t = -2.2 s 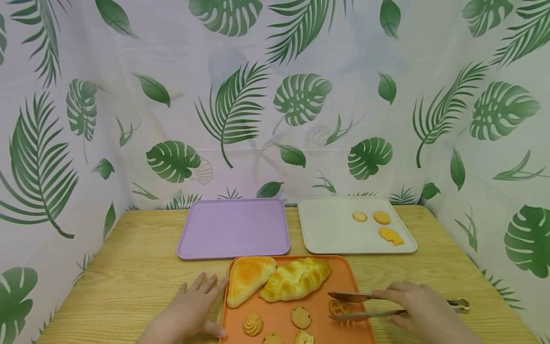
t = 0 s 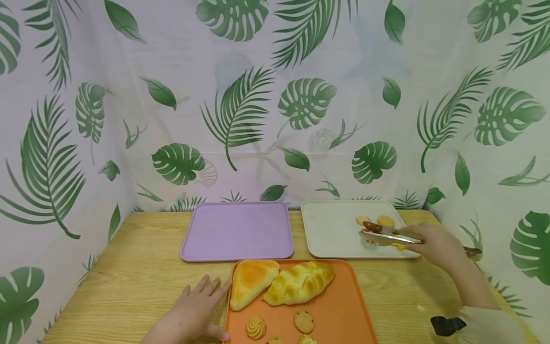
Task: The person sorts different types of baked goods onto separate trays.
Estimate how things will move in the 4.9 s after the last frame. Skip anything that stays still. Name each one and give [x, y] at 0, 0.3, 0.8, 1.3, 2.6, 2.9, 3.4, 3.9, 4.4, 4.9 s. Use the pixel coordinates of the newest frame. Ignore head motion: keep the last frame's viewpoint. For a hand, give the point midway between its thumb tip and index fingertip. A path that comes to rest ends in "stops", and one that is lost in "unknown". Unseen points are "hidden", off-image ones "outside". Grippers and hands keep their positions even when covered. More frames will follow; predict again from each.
metal tongs: [411, 240] [410, 240] [411, 242] [410, 253] [350, 290] [349, 296] [344, 299] [378, 298] [384, 298] [386, 290]
round chocolate chip cookie: [303, 321] [303, 321] [303, 321] [303, 321] [303, 321] [303, 321] [305, 320] [338, 315] [339, 312] [340, 304]
right hand: [399, 234] [398, 234] [399, 236] [394, 247] [345, 284] [340, 289] [338, 294] [366, 292] [372, 292] [374, 284]

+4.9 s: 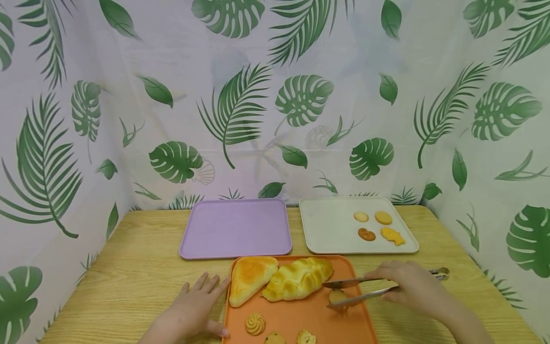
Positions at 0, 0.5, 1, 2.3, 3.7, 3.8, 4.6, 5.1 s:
metal tongs: [384, 285] [390, 253] [388, 224] [375, 213] [381, 256] [378, 262] [353, 305] [357, 303]
round chocolate chip cookie: [339, 299] [341, 265] [342, 231] [341, 214] stops
right hand: [372, 278] [377, 250] [375, 221] [366, 209] [366, 249] [364, 254] [342, 299] [348, 297]

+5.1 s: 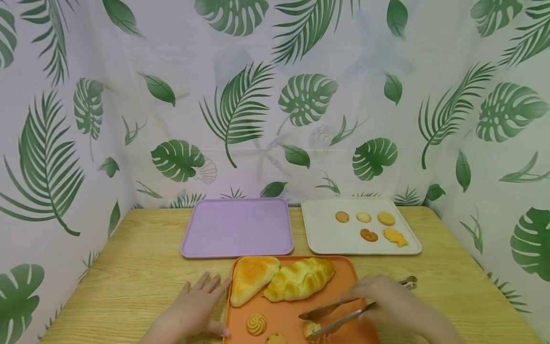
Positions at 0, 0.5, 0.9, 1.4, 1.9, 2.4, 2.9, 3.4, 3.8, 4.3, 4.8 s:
metal tongs: [359, 304] [367, 302] [364, 298] [372, 290] [387, 264] [392, 243] [389, 235] [389, 234] [394, 235] [400, 247] [384, 269]
pale ring butter cookie: [313, 331] [319, 320] [318, 314] [324, 305] [336, 275] [344, 246] [347, 235] stops
right hand: [351, 298] [357, 295] [354, 293] [361, 285] [374, 260] [379, 238] [377, 230] [378, 228] [381, 228] [385, 241] [369, 262]

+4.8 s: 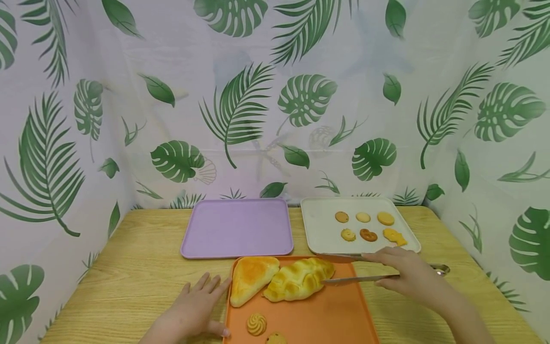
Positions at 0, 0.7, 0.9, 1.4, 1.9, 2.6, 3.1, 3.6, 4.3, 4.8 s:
metal tongs: [383, 269] [332, 287] [322, 291] [301, 301] [297, 301] [306, 293] [306, 292] [314, 289] [317, 291] [312, 290]
golden swirl cookie: [256, 324] [256, 324] [256, 324] [256, 324] [258, 326] [263, 317] [264, 317] [268, 317] [270, 318] [269, 313]
right hand: [368, 262] [325, 281] [315, 285] [296, 294] [295, 297] [302, 290] [303, 289] [310, 286] [311, 287] [310, 282]

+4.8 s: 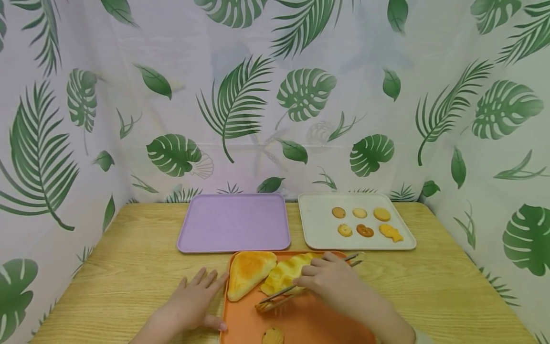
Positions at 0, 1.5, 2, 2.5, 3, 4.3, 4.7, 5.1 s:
metal tongs: [309, 285] [315, 284] [318, 285] [316, 284] [349, 254] [352, 205] [351, 208] [360, 212]
golden swirl cookie: [266, 307] [278, 305] [278, 311] [273, 309] [294, 262] [318, 203] [317, 210] [316, 210]
right hand: [308, 276] [310, 280] [315, 282] [313, 281] [336, 251] [346, 203] [345, 205] [353, 208]

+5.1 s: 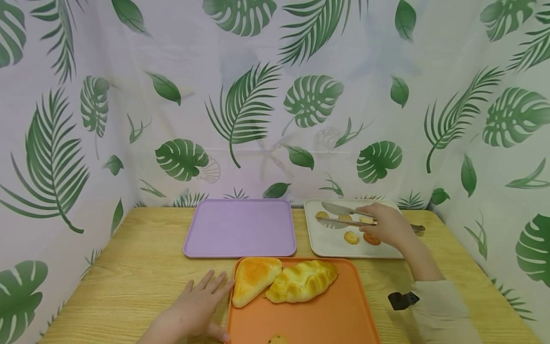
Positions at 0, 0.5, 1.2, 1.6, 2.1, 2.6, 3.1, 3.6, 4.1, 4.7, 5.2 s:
metal tongs: [367, 220] [371, 250] [337, 307] [328, 317] [319, 311] [317, 310] [327, 294] [344, 267] [360, 241] [365, 233] [365, 239]
round chocolate chip cookie: [278, 341] [278, 341] [278, 341] [278, 341] [274, 336] [276, 334] [282, 314] [295, 277] [311, 243] [324, 232] [330, 235]
right hand: [360, 215] [357, 246] [327, 300] [317, 309] [312, 304] [313, 304] [320, 290] [335, 262] [349, 237] [356, 228] [358, 231]

